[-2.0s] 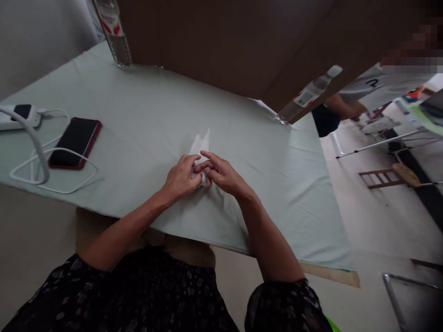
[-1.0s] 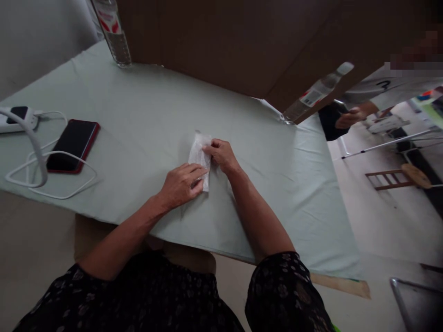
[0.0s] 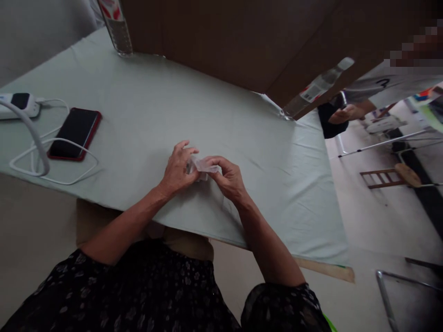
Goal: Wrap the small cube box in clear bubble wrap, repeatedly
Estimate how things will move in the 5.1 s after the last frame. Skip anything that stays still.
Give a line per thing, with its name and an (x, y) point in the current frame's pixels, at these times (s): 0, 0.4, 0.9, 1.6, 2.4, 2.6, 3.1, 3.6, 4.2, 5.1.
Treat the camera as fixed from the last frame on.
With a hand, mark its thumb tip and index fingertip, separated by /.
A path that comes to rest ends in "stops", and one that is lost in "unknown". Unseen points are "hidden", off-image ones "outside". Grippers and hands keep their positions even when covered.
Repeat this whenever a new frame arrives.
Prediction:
clear bubble wrap sheet: (202, 169) (196, 179) (200, 169) (198, 162) (197, 163) (197, 165) (195, 165) (198, 163) (195, 162) (193, 162)
left hand: (199, 169)/(197, 153) (198, 172)/(197, 166) (189, 177)/(200, 158) (196, 166)/(196, 158) (198, 165)/(199, 156) (198, 165)/(199, 156) (197, 163)/(197, 153) (197, 164)/(198, 151) (192, 152)/(192, 147) (187, 149)/(190, 147)
right hand: (206, 166)/(205, 168) (203, 184)/(199, 176) (205, 168)/(201, 164) (201, 168)/(199, 155) (199, 166)/(199, 156) (199, 166)/(199, 157) (199, 164)/(199, 151) (195, 140)/(197, 145) (197, 149)/(196, 153) (202, 166)/(206, 144)

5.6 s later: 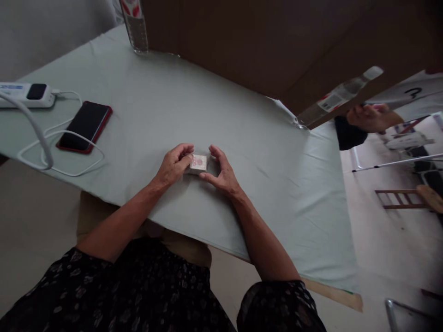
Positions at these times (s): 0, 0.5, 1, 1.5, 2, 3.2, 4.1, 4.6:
clear bubble wrap sheet: (198, 164) (198, 165) (198, 165) (202, 162) (201, 163) (208, 155) (208, 162) (206, 155)
small cube box with red logo: (198, 164) (199, 165) (198, 164) (201, 162) (201, 162) hidden (205, 170) (205, 170)
left hand: (192, 156)/(195, 148) (192, 158)/(195, 148) (192, 160)/(196, 148) (193, 157)/(198, 145) (193, 159)/(196, 147) (205, 172)/(204, 143) (189, 154)/(192, 149) (200, 158)/(196, 151)
right hand: (199, 175)/(208, 145) (198, 175)/(207, 146) (198, 173)/(205, 148) (202, 170)/(207, 152) (210, 165)/(209, 156) (214, 108)/(214, 114) (229, 151)/(227, 158) (211, 141)/(218, 137)

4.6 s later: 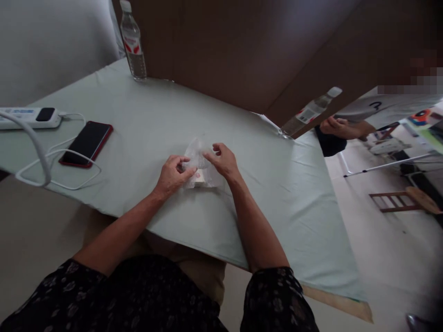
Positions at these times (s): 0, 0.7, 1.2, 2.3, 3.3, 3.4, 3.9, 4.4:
clear bubble wrap sheet: (199, 165) (205, 164) (196, 155) (192, 169) (195, 166) stops
small cube box with red logo: (199, 178) (199, 178) (199, 178) (199, 178) (199, 178) (199, 178) (241, 170) (215, 162)
left hand: (193, 168)/(190, 162) (184, 160)/(178, 155) (170, 159)/(172, 159) (178, 176)/(178, 169) (186, 182)/(191, 163) (186, 187)/(189, 162) (185, 190)/(188, 161) (185, 190)/(189, 159)
right hand: (203, 153)/(209, 149) (218, 144)/(219, 150) (218, 153)/(219, 153) (206, 183)/(202, 183) (195, 184)/(199, 162) (195, 190)/(200, 164) (232, 170)/(237, 159) (212, 168)/(217, 153)

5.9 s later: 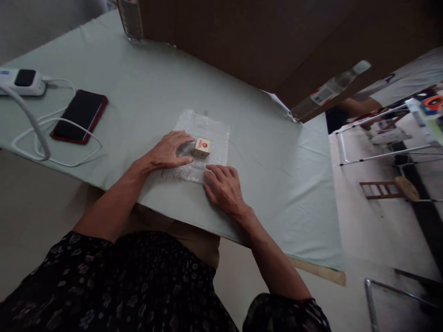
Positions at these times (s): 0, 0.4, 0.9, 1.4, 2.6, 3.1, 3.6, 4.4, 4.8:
clear bubble wrap sheet: (200, 148) (201, 143) (206, 136) (204, 140) (202, 143) (202, 142) (200, 142) (202, 141) (211, 140)
small cube box with red logo: (201, 148) (201, 148) (205, 148) (202, 155) (202, 159) (200, 160) hidden hidden hidden
left hand: (191, 160)/(195, 141) (195, 166)/(196, 152) (201, 142)/(195, 144) (200, 148)/(194, 148) (199, 151)/(196, 150) (199, 150)/(197, 151) (179, 145)/(176, 140) (185, 148)/(179, 149) (195, 150)/(197, 149)
right hand: (205, 185)/(200, 178) (215, 161)/(211, 162) (216, 139)/(215, 144) (211, 147)/(211, 152) (212, 150)/(213, 154) (207, 156)/(203, 154) (194, 163)/(192, 153) (194, 161)/(192, 156) (196, 165)/(196, 157)

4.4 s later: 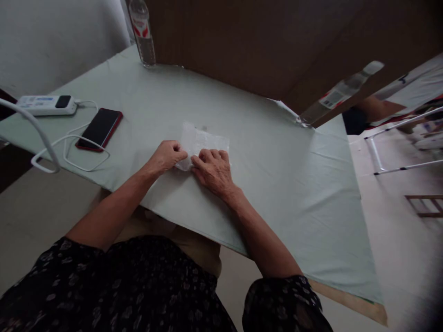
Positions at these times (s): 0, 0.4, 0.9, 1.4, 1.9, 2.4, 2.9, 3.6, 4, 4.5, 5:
clear bubble wrap sheet: (202, 148) (210, 146) (212, 153) (213, 154) (212, 155) (206, 148) (205, 147) (206, 148) stops
left hand: (185, 154)/(180, 155) (194, 156)/(196, 155) (200, 161)/(203, 160) (200, 163)/(202, 163) (200, 164)/(201, 162) (202, 163)/(202, 162) (203, 162)/(204, 150) (199, 164)/(209, 153) (200, 165)/(208, 158) (200, 169)/(214, 160) (200, 165)/(210, 159)
right hand: (194, 167)/(193, 161) (196, 170)/(196, 162) (227, 167)/(235, 159) (223, 164)/(235, 160) (220, 167)/(226, 152) (205, 155)/(217, 140) (204, 168)/(199, 141) (208, 156)/(205, 142) (215, 147)/(220, 145) (211, 142)/(214, 145) (209, 134)/(212, 140)

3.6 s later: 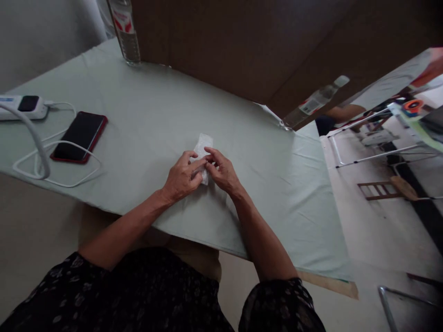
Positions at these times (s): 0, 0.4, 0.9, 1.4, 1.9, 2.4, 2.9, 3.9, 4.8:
clear bubble wrap sheet: (203, 155) (206, 158) (206, 153) (205, 156) (201, 167) (195, 176) (200, 168) (198, 168) (194, 169)
left hand: (197, 172)/(206, 160) (198, 173)/(205, 165) (198, 176)/(211, 167) (198, 173)/(207, 166) (197, 170)/(197, 148) (196, 172)/(196, 167) (200, 171)/(202, 159) (198, 169)/(197, 154) (191, 158)/(194, 155)
right hand: (205, 164)/(201, 149) (211, 153)/(214, 151) (206, 148)/(210, 151) (205, 141)/(208, 146) (202, 166)/(197, 167) (202, 180)/(194, 169) (201, 171)/(199, 160) (204, 160)/(202, 150) (198, 165)/(195, 166)

